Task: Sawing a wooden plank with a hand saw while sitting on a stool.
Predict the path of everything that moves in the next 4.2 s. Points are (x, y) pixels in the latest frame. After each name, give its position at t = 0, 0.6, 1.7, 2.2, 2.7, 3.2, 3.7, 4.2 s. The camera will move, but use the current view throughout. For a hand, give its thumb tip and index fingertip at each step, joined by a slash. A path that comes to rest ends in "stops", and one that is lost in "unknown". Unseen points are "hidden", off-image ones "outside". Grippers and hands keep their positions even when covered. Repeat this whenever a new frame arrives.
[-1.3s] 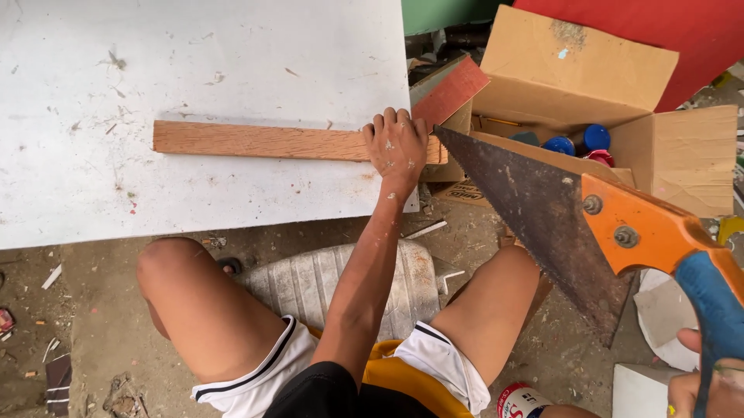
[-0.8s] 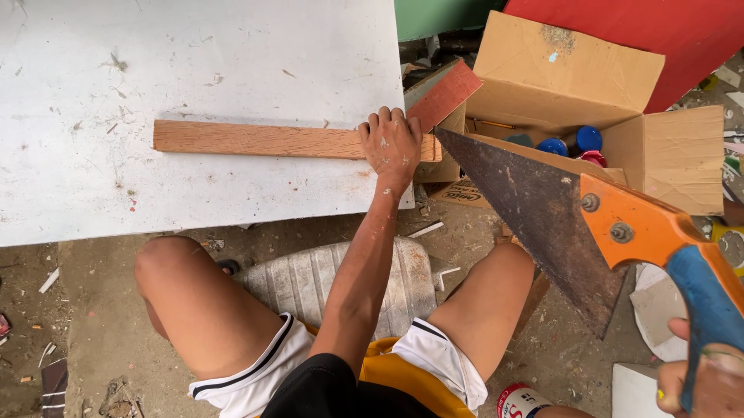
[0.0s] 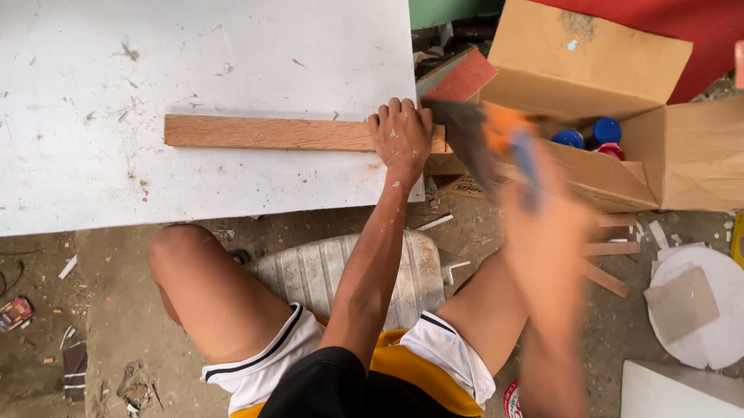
hand saw with orange and blue handle: (493, 142) (460, 125) (530, 158) (569, 176) (467, 121) (467, 117) (527, 158) (461, 115)
right hand: (526, 195)/(540, 151) (464, 180)/(477, 142) (594, 192)/(617, 166) (640, 215)/(660, 177) (491, 164)/(492, 125) (475, 162)/(485, 141) (560, 192)/(576, 164) (468, 148)/(473, 126)

